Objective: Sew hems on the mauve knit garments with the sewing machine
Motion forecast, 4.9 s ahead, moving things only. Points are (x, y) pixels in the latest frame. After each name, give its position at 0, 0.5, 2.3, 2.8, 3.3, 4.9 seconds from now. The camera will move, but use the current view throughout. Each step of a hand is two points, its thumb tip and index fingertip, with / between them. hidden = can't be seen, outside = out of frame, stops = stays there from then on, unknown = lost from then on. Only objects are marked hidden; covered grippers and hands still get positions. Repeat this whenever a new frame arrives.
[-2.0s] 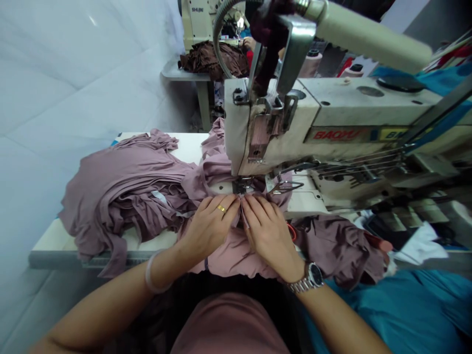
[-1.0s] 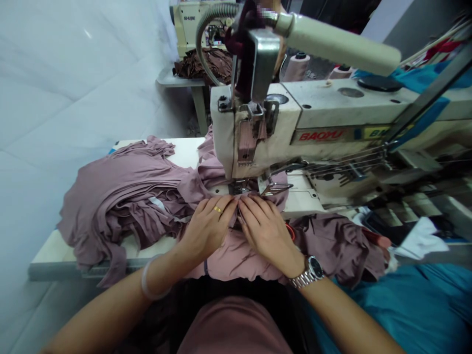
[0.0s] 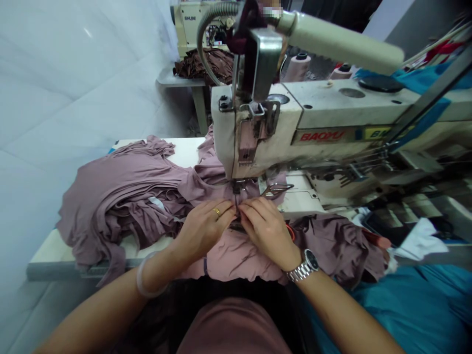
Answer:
mauve knit garment: hidden hidden (212, 137) (204, 154) (196, 171) (196, 187)
left hand: (232, 219)/(237, 212) (236, 214)/(236, 200) (210, 133)/(209, 138) unknown
right hand: (244, 215)/(237, 208) (244, 209)/(237, 198) unknown

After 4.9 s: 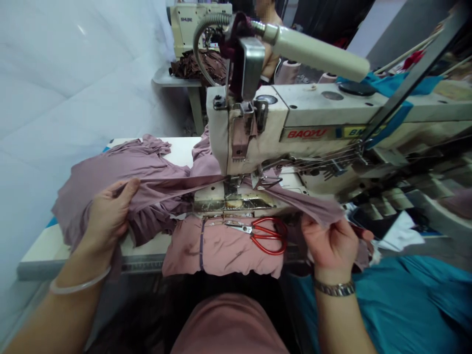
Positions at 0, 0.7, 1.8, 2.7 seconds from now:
mauve knit garment: (192, 183) (202, 183) (202, 180) (203, 178)
left hand: (140, 177)/(143, 184) (219, 215)/(229, 205) (222, 214)/(232, 199) (222, 210)/(231, 200)
right hand: (336, 204)/(324, 203) (255, 217)/(244, 210) (241, 217)/(235, 200) (239, 212)/(233, 196)

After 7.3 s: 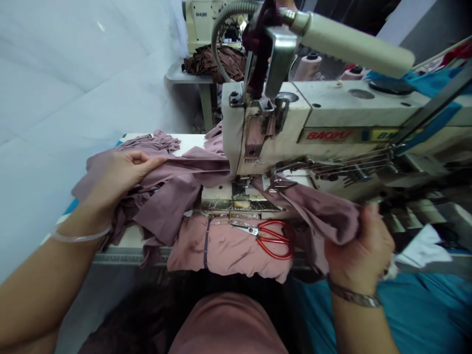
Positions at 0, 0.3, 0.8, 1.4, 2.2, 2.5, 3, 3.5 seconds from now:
mauve knit garment: (195, 175) (194, 180) (192, 184) stops
left hand: (168, 158)/(159, 169) (226, 214)/(232, 199) (227, 211)/(231, 210) (230, 217)/(241, 204) (231, 215)/(239, 200) (230, 214)/(240, 199) (231, 210)/(239, 195) (234, 213)/(239, 207)
right hand: (361, 211)/(334, 204) (252, 218)/(244, 203) (254, 218)/(248, 199) (252, 218)/(247, 200) (246, 219)/(243, 200) (246, 220)/(243, 200) (244, 212)/(241, 194) (247, 213)/(242, 204)

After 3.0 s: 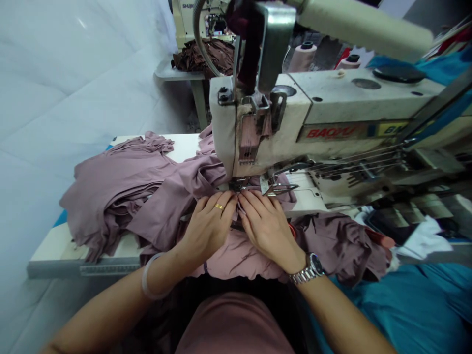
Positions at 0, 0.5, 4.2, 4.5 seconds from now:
mauve knit garment: hidden hidden (195, 165) (195, 177)
left hand: (229, 214)/(237, 197) (231, 217)/(237, 210) (156, 160)/(151, 162) unknown
right hand: (242, 215)/(238, 196) (246, 216)/(240, 207) (281, 196)/(279, 189) (331, 206)/(325, 209)

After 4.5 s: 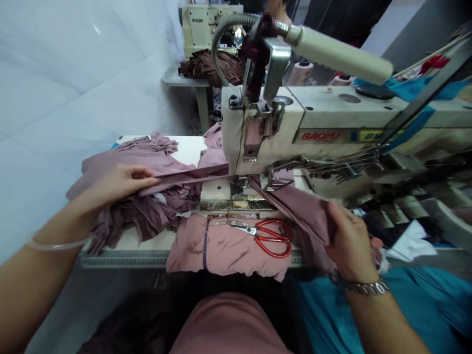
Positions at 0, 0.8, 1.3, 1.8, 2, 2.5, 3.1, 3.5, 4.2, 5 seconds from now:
mauve knit garment: (199, 174) (210, 179) (207, 178) (206, 178) (205, 179) (206, 179) (205, 180) (206, 177) (209, 177) (210, 175)
right hand: (324, 205)/(319, 208) (259, 219)/(249, 199) (263, 211)/(251, 194) (250, 221)/(245, 202) (248, 218)/(243, 201) (248, 220)/(242, 202) (243, 221)/(242, 202) (241, 213)/(239, 195) (244, 211)/(239, 202) (249, 204)/(239, 193)

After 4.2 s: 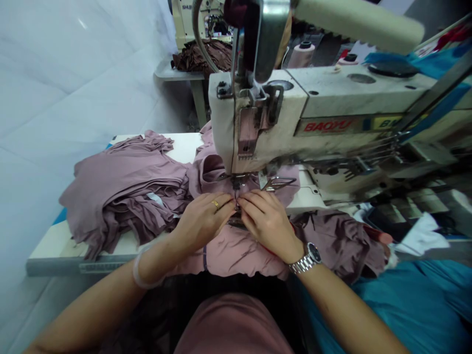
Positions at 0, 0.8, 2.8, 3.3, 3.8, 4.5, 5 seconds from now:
mauve knit garment: (208, 175) (209, 173) (211, 149) hidden hidden hidden hidden
left hand: (233, 212)/(236, 205) (233, 206)/(236, 195) unknown
right hand: (243, 211)/(238, 202) (248, 203)/(238, 193) unknown

